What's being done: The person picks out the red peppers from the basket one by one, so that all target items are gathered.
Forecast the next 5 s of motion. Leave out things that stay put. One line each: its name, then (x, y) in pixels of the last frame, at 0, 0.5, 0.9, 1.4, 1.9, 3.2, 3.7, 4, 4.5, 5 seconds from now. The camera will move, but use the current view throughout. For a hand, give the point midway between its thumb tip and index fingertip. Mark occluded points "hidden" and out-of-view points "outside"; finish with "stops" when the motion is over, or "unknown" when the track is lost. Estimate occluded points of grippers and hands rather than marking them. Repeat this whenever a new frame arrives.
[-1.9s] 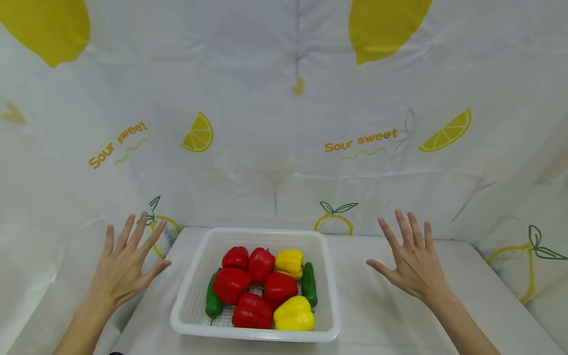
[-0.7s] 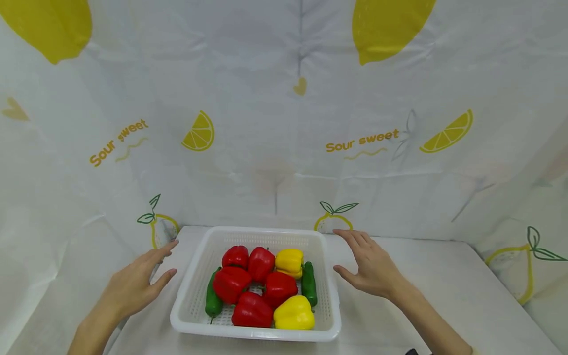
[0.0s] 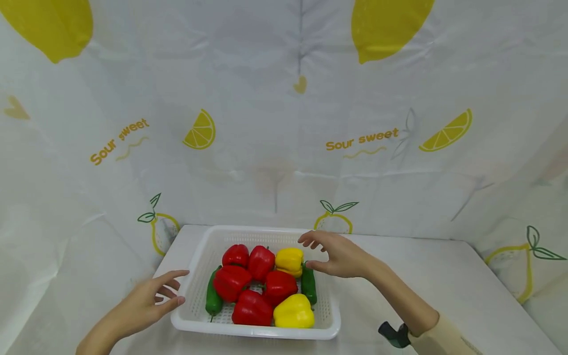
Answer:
red bell pepper: (280, 286) (280, 286) (280, 286) (280, 286) (282, 286) (290, 282) (294, 281) (295, 279) (295, 265) (311, 252)
right hand: (310, 257) (289, 265) (282, 274) (280, 283) (283, 287) (292, 283) (295, 281) (296, 278) (298, 264) (315, 247)

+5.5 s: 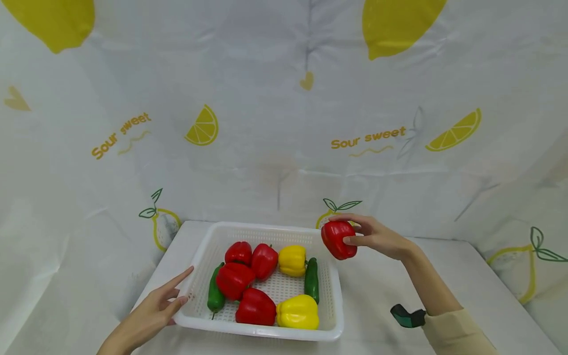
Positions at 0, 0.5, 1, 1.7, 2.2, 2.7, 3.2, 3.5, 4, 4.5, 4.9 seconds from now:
red bell pepper: (339, 240) (360, 233) (367, 238) (369, 247) stops
right hand: (345, 234) (365, 233) (373, 237) (373, 246) (375, 248) (375, 240) (370, 230) (356, 226) (328, 222) (301, 228) (284, 235)

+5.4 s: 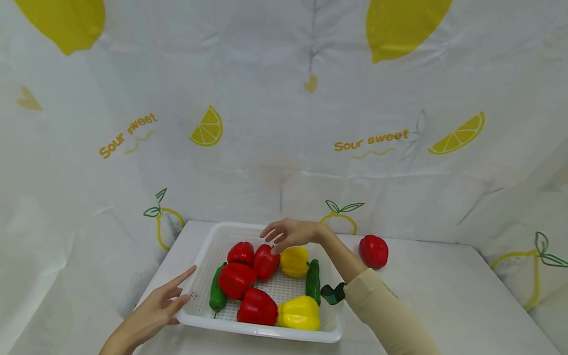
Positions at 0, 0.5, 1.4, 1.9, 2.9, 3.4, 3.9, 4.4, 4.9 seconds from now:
red bell pepper: (266, 262) (266, 262) (262, 266) (262, 263) (278, 237) (292, 229) (307, 230) (330, 231) (355, 227)
right hand: (272, 247) (269, 257) (269, 266) (268, 264) (284, 237) (295, 227) (313, 226) (335, 228) (356, 228)

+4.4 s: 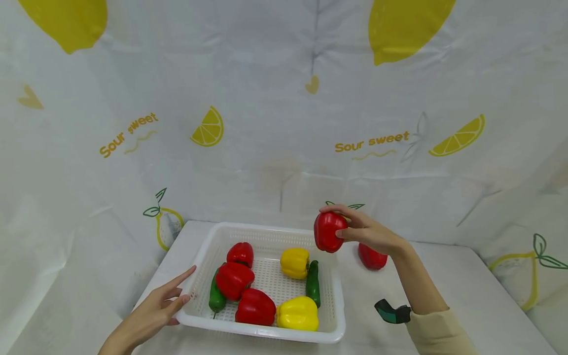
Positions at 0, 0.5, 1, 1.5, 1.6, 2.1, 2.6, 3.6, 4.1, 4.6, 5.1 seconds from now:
red bell pepper: (330, 232) (355, 227) (379, 227) (397, 235) (401, 239) (407, 250) (403, 254) stops
right hand: (336, 228) (356, 229) (381, 227) (400, 235) (403, 237) (409, 248) (406, 252) (404, 252) (404, 249) (404, 236) (383, 226)

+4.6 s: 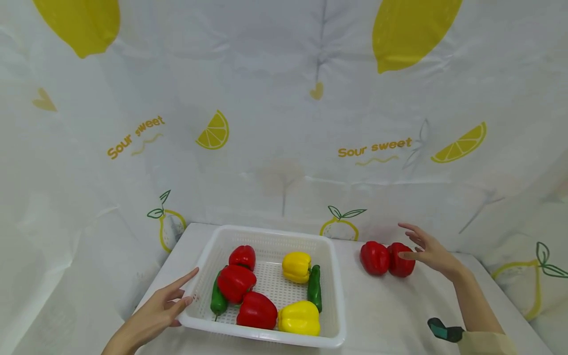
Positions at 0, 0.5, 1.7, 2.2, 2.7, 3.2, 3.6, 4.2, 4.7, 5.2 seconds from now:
red bell pepper: (242, 257) (242, 257) (242, 257) (242, 257) (242, 257) (242, 257) (243, 257) (246, 263) (252, 268) (257, 270)
right hand: (406, 241) (385, 231) (319, 226) (291, 228) (270, 233) (254, 244) (245, 255) (251, 262) (254, 270) (259, 271)

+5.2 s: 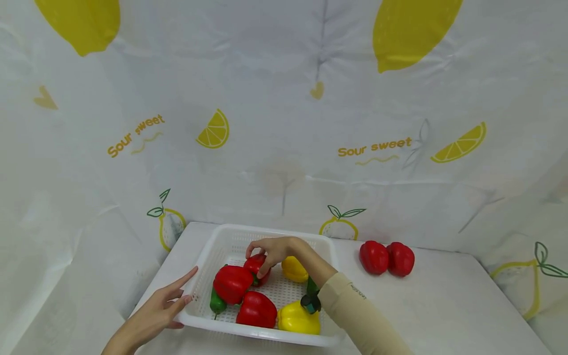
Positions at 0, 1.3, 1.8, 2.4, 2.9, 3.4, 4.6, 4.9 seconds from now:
red bell pepper: (257, 269) (270, 250) (280, 236) (302, 229) (323, 230) (339, 231) (356, 243) (368, 240)
right hand: (259, 270) (274, 247) (287, 232) (305, 229) (323, 229) (337, 227) (358, 239) (370, 239)

